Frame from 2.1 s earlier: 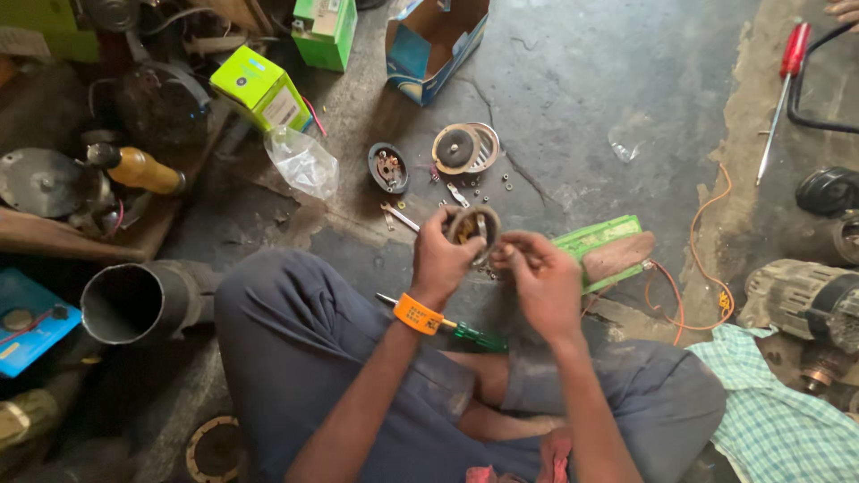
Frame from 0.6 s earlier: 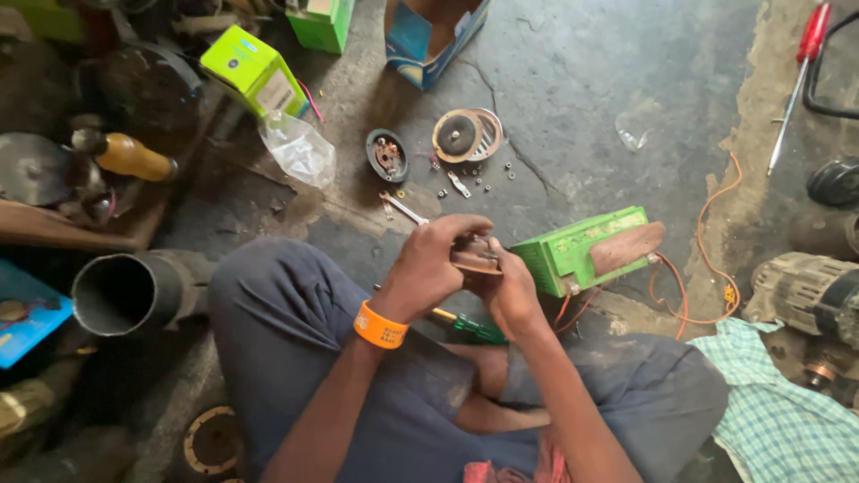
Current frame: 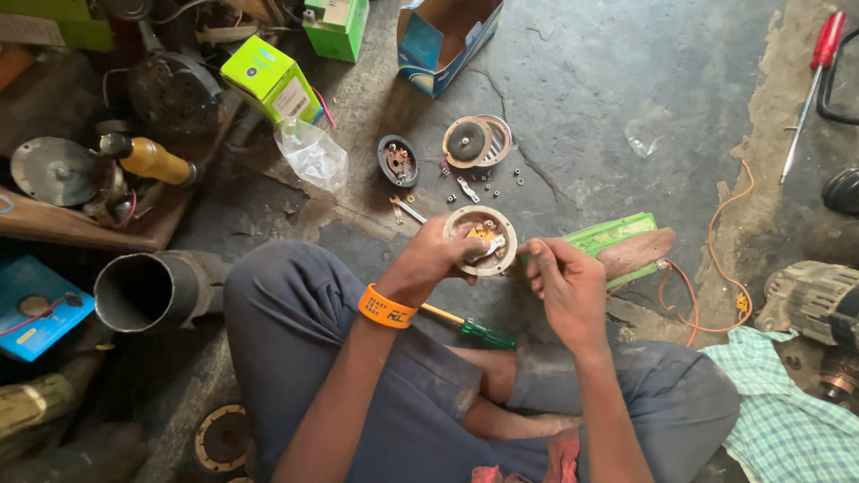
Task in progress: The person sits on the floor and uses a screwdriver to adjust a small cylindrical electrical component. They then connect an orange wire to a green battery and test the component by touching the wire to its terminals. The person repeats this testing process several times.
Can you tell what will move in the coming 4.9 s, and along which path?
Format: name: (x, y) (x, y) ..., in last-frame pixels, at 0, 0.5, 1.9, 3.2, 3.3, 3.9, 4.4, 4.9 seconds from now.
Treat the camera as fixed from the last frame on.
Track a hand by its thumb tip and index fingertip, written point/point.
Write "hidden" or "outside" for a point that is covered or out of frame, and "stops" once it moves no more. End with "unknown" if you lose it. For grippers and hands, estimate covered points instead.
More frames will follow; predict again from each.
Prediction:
round metal horn housing: (481, 240) (487, 247) (490, 245) (513, 270) (512, 270) (508, 262) (457, 207) (420, 192)
green-handled screwdriver with yellow shaft: (463, 323) (463, 323) (463, 323) (463, 323) (463, 323) (463, 323) (443, 325) (443, 311)
left hand: (484, 243)/(494, 231) (498, 253)/(504, 237) (488, 248)/(498, 228) (523, 289)/(526, 266) (523, 288)/(526, 267) (517, 275)/(517, 247) (452, 198)/(463, 192) (419, 181)/(428, 174)
right hand: (536, 245)/(521, 251) (530, 251)/(531, 232) (519, 276)/(517, 246) (534, 284)/(537, 261) (535, 282)/(538, 259) (535, 271)/(544, 241) (461, 327)/(461, 308) (490, 305)/(478, 292)

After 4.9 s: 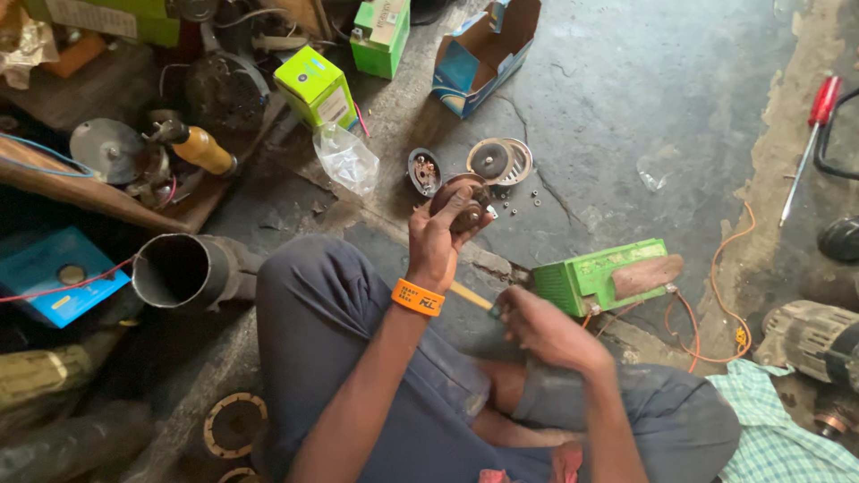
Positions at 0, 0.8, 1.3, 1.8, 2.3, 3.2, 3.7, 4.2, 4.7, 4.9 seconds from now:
green-handled screwdriver with yellow shaft: (490, 307) (564, 256) (556, 252) (562, 250) (573, 248) (591, 246) (585, 254) (585, 259) (582, 269) (576, 271)
left hand: (463, 193)/(470, 188) (454, 189)/(457, 183) (456, 189)/(461, 183) (455, 188)/(459, 183) (469, 191)/(467, 175) (474, 193)/(473, 181) (477, 196)/(477, 182) (480, 197)/(481, 182) stops
right hand: (514, 317)/(503, 304) (561, 282)/(558, 264) (562, 279)/(560, 263) (566, 280)/(563, 263) (570, 284)/(570, 265) (559, 285)/(574, 263) (566, 287)/(561, 283) (568, 279)/(556, 293) (564, 294)/(550, 298) (542, 303)/(555, 296)

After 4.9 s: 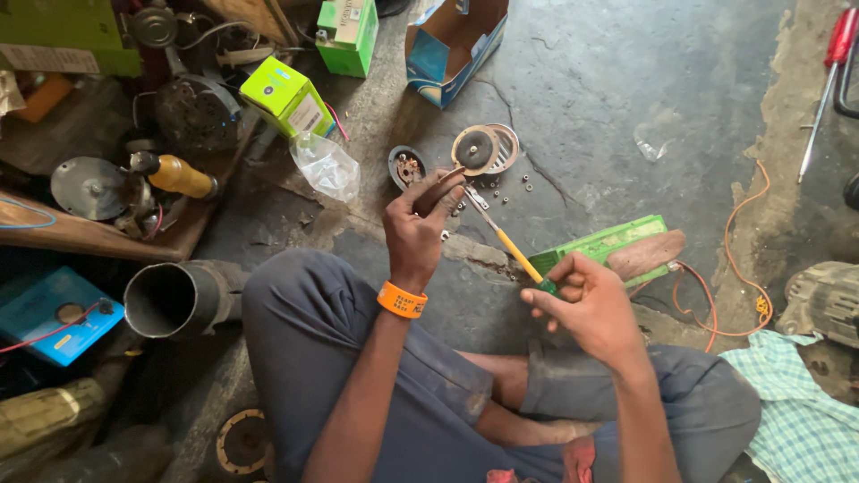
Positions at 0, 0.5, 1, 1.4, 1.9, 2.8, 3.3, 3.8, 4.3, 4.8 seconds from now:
green-handled screwdriver with yellow shaft: (529, 268) (530, 266) (539, 257) (536, 252) (533, 257) (527, 258) stops
left hand: (459, 190)/(451, 170) (453, 188)/(451, 167) (438, 186)/(446, 174) (431, 183)/(441, 175) (434, 183)/(444, 175) (446, 182)/(446, 169) (452, 190)/(451, 174) stops
right hand: (530, 291)/(545, 282) (534, 287)/(546, 284) (553, 279)/(554, 269) (541, 277)/(556, 251) (547, 274)/(549, 255) (543, 275)/(542, 265) (544, 271)/(540, 273) (540, 276)/(530, 285) (541, 281)/(524, 288) (541, 277)/(537, 275)

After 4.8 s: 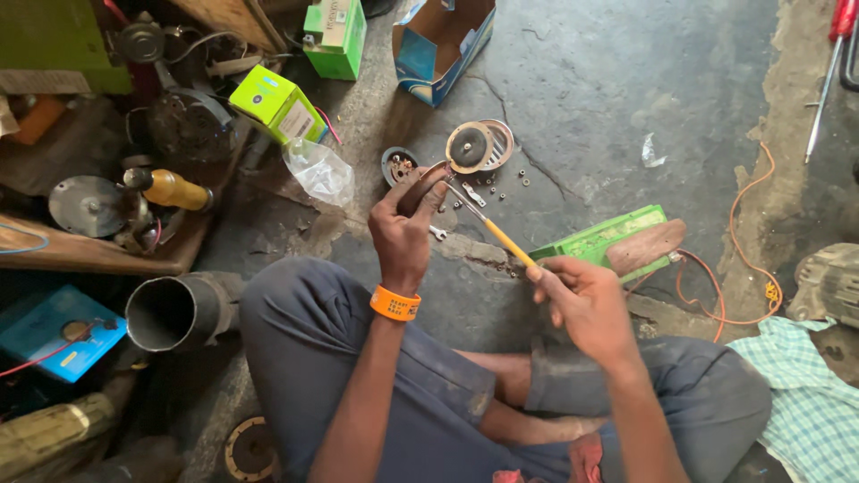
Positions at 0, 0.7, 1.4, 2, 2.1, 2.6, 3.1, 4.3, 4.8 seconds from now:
green-handled screwdriver with yellow shaft: (522, 258) (516, 259) (524, 265) (512, 264) (506, 269) (508, 261) (507, 269) (498, 275) (464, 291)
left hand: (442, 184)/(440, 168) (439, 184)/(437, 164) (448, 192)/(441, 170) (444, 187)/(436, 171) (443, 186)/(438, 173) (442, 182)/(435, 171) (445, 184)/(440, 173) (450, 197)/(444, 190) (416, 161)/(426, 158)
right hand: (536, 271)/(534, 269) (537, 273)/(525, 272) (548, 272)/(548, 285) (523, 282)/(519, 271) (527, 285)/(508, 289) (510, 280)/(521, 260) (528, 281)/(507, 282) (510, 301)/(501, 279) (475, 313)/(472, 290)

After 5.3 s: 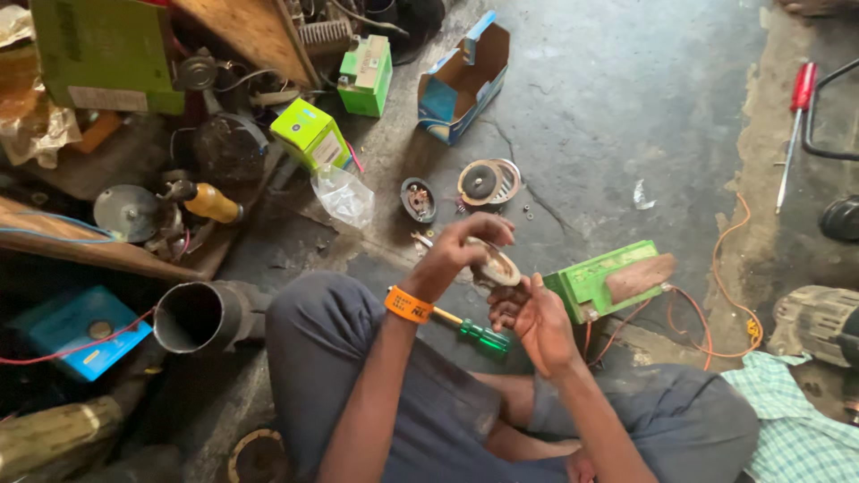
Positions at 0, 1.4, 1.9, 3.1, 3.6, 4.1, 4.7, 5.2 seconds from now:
round metal horn housing: (493, 264) (506, 284) (502, 270) (488, 258) (499, 264) (530, 291) (551, 295) (557, 294)
orange wire: (713, 272) (685, 334) (692, 338) outside hidden hidden (579, 477) outside
large green battery: (601, 280) (601, 280) (601, 280) (619, 308) stops
left hand: (482, 254)/(507, 241) (488, 248)/(506, 275) (485, 249)/(506, 260) (485, 245)/(496, 252) (505, 279)/(509, 253) (529, 325)/(541, 269) (559, 341)/(551, 265) (567, 337)/(545, 254)
right hand: (533, 281)/(501, 284) (630, 335)/(619, 322) (675, 362)/(679, 350) outside unknown

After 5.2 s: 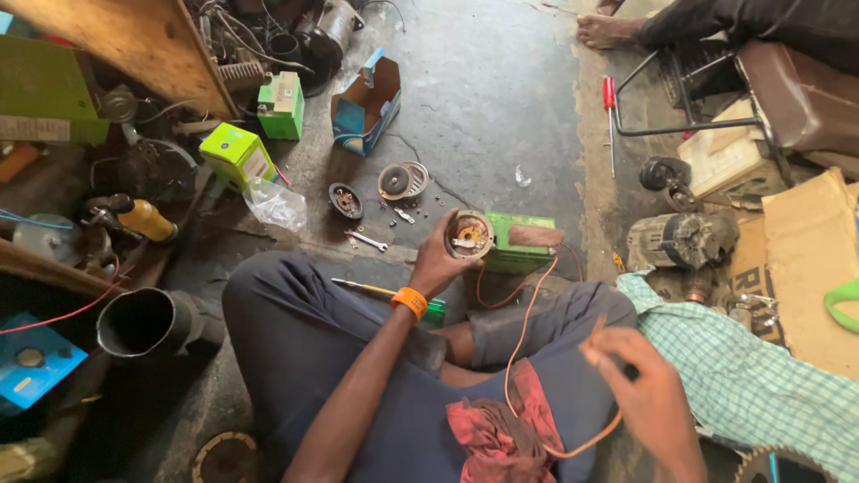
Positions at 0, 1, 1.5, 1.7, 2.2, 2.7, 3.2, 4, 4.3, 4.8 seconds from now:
round metal horn housing: (468, 235) (467, 241) (468, 240) (467, 241) (469, 240) (468, 242) (467, 240) (468, 246) (459, 232) (436, 217)
orange wire: (510, 400) (483, 360) (480, 364) (479, 364) (477, 364) (477, 366) (476, 366) (487, 371) (508, 370) (510, 381)
left hand: (482, 263)/(454, 209) (477, 260)/(452, 211) (476, 262)/(453, 211) (475, 262)/(453, 211) (475, 262)/(454, 211) (474, 263)/(454, 211) (474, 263)/(453, 210) (475, 262)/(456, 213) (476, 254)/(449, 208) (457, 238)/(437, 203)
right hand: (594, 353)/(592, 342) (512, 259)/(511, 252) (510, 257)/(509, 250) (511, 257)/(509, 250) (506, 256)/(507, 248) (504, 254)/(503, 248) (506, 256)/(504, 250) (585, 258)/(582, 260) (642, 273)/(638, 274) (637, 276)/(632, 275)

